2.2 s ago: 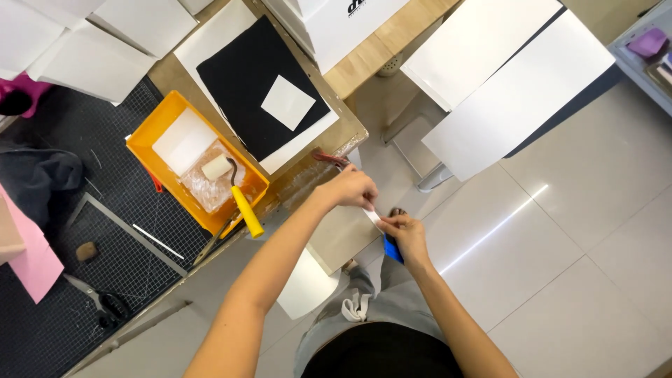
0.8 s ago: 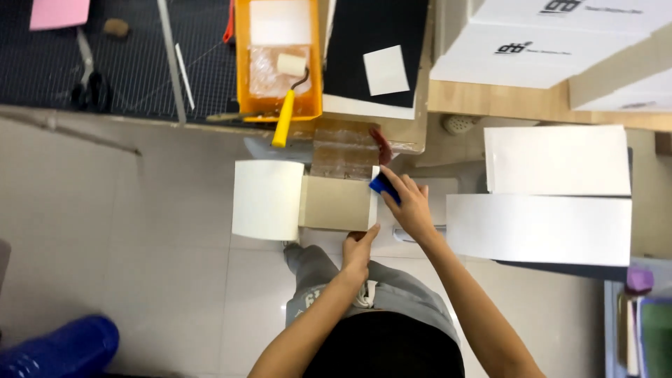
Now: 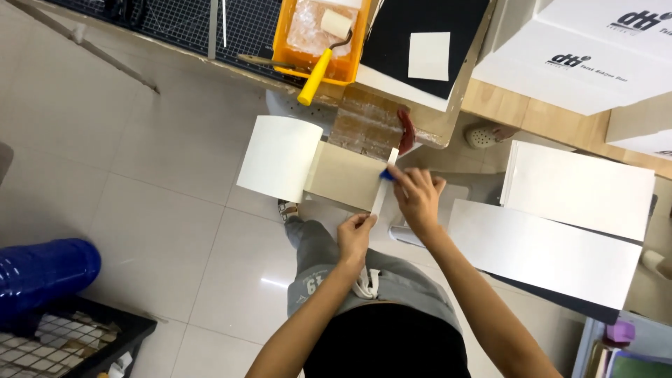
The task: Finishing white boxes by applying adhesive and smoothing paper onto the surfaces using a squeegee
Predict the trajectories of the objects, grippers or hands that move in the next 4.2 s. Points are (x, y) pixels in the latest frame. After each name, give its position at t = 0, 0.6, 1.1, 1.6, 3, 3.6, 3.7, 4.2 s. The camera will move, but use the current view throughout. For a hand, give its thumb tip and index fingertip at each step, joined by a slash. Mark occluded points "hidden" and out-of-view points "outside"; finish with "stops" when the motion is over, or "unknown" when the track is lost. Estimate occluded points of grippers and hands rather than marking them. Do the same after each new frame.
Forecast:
blue squeegee: (388, 174) (381, 198) (390, 156) (394, 165) (384, 224) (373, 219) (367, 214) (372, 199)
right hand: (395, 187)/(386, 179) (389, 204)/(379, 198) (390, 162)/(382, 142) (396, 175)/(391, 156) (388, 230)/(382, 228) (376, 224)/(371, 224) (373, 225)/(367, 219) (388, 197)/(374, 184)

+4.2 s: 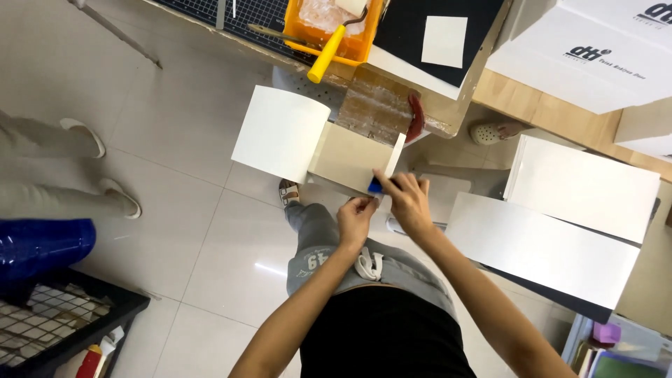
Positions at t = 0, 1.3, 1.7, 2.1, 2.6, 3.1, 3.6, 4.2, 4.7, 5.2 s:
blue squeegee: (376, 185) (395, 88) (395, 106) stops
yellow-handled glue roller: (337, 36) (337, 36) (350, 29) outside outside (396, 161) (353, 168) (379, 173) (361, 144) (398, 150)
white paper sheet wrapping the box: (279, 133) (279, 133) (279, 133) (279, 133) (279, 133) (290, 149) (284, 134) stops
left hand: (378, 201)/(376, 201) (345, 181)/(339, 202) (284, 52)/(293, 30) (283, 46)/(288, 32) (202, 158)/(192, 157) (326, 181)/(328, 176) (297, 160)/(301, 159) (281, 161)/(295, 153) (303, 156)/(301, 163) (304, 152)/(301, 164)
right hand: (393, 184)/(379, 169) (393, 98)/(396, 71) (337, 58)/(356, 32) outside outside (414, 188)/(399, 163) (378, 186)/(364, 173) (395, 183)/(380, 173) (388, 160)/(372, 150) (405, 158)/(388, 147)

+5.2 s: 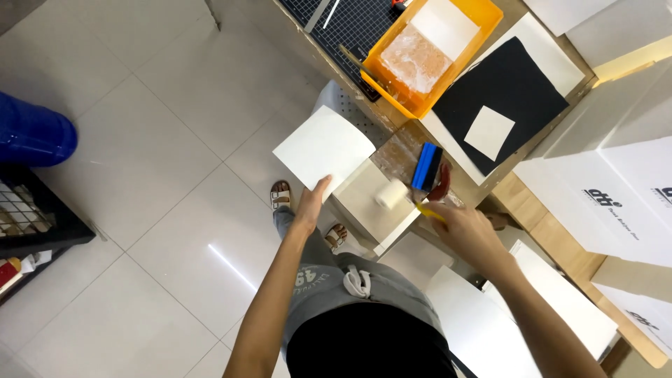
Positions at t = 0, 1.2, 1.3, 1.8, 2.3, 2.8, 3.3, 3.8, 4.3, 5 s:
yellow-handled glue roller: (420, 207) (416, 235) (429, 252) (407, 243) (395, 229) (419, 246) (410, 203) (402, 186) (435, 107) (398, 68)
white paper sheet wrapping the box: (323, 150) (326, 154) (326, 151) (330, 156) (332, 163) (330, 156) (325, 152) (323, 150) (328, 153) (364, 154)
left hand: (335, 170)/(323, 177) (344, 178)/(327, 179) (343, 179)/(327, 180) (345, 181)/(328, 182) (326, 166)/(321, 167) (324, 170)/(320, 169) (329, 170)/(322, 172) (337, 169)/(323, 170) (325, 190)/(332, 163) (356, 165)/(374, 153)
right hand: (424, 217)/(413, 200) (432, 261)/(422, 243) (439, 273)/(428, 254) (421, 274)/(410, 255) (408, 252)/(396, 233) (426, 262)/(414, 242) (423, 223)/(413, 206) (417, 206)/(407, 188) (427, 131)/(437, 110) (364, 175)/(394, 170)

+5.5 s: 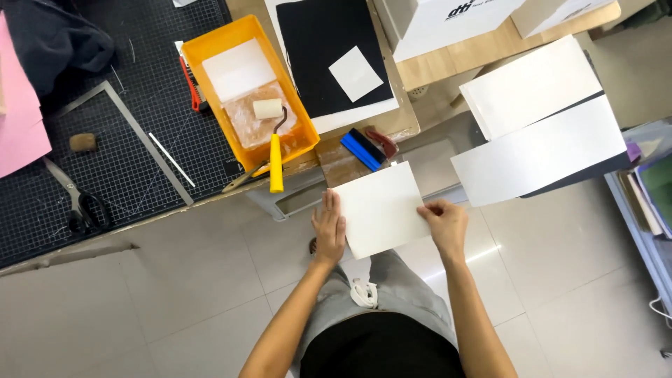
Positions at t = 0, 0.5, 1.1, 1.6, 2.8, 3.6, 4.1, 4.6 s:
blue squeegee: (363, 150) (363, 150) (363, 150) (352, 140) (368, 194) (373, 188) (344, 206) (367, 211)
left hand: (343, 218)/(338, 194) (355, 213)/(343, 186) (411, 197)/(394, 171) (413, 198)/(408, 173) (334, 186)/(336, 196) (360, 261)/(349, 269) (368, 244)/(334, 220) (370, 242)/(335, 218)
right hand: (417, 210)/(423, 208) (412, 209)/(419, 207) (410, 210)/(410, 209) (359, 158)/(362, 129) (370, 190)/(368, 186) (375, 187)/(376, 177) (354, 213)/(341, 206) (379, 208)/(369, 200)

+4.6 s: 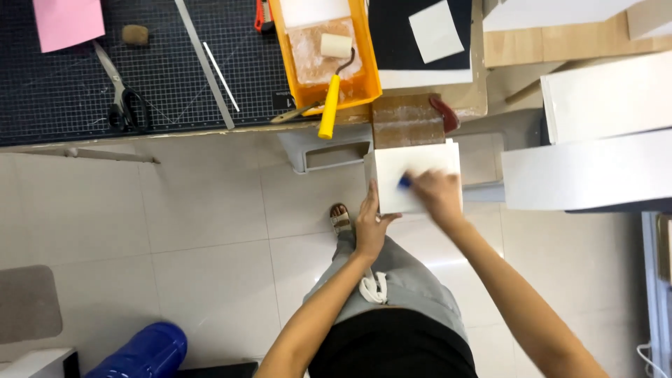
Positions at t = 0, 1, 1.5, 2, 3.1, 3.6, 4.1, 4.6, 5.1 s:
blue squeegee: (405, 182) (438, 199) (409, 180) (394, 150) (374, 160) (440, 154) (405, 161) (437, 194) (430, 205)
left hand: (400, 214)/(371, 180) (395, 215)/(372, 180) (400, 205)/(368, 172) (410, 170)/(369, 156) (355, 141)/(385, 147) (369, 141)/(399, 150) (379, 140)/(405, 153) (396, 155)/(378, 145) (390, 158)/(385, 151)
right hand: (420, 182)/(412, 171) (434, 208)/(443, 197) (409, 187)/(408, 171) (395, 154)/(394, 142) (387, 161)/(378, 154) (428, 162)/(432, 150) (430, 159)/(434, 155) (419, 201)/(426, 190) (431, 210)/(433, 196)

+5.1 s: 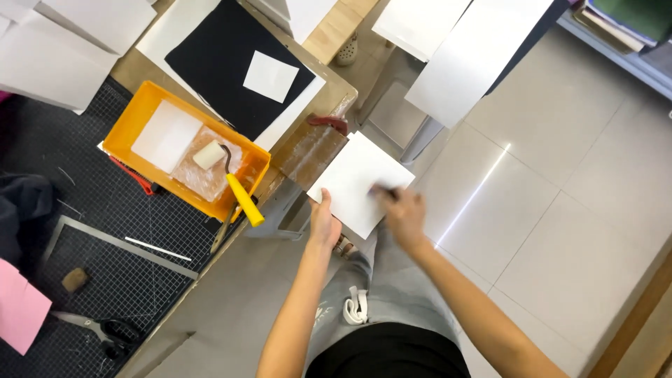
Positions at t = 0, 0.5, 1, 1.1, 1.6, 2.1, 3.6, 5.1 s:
blue squeegee: (380, 192) (379, 197) (400, 161) (385, 146) (390, 160) (369, 147) (354, 135) (364, 138)
left hand: (323, 186)/(318, 183) (335, 187)/(310, 173) (365, 173)/(375, 146) (366, 173)/(370, 142) (355, 177)/(359, 138) (358, 172)/(332, 128) (352, 149)/(350, 117) (364, 152)/(359, 126)
right hand: (386, 195)/(376, 184) (376, 207)/(377, 194) (398, 170)/(386, 169) (385, 155)/(373, 156) (394, 163)/(384, 158) (372, 152)/(363, 144) (382, 186)/(381, 159) (393, 203)/(388, 165)

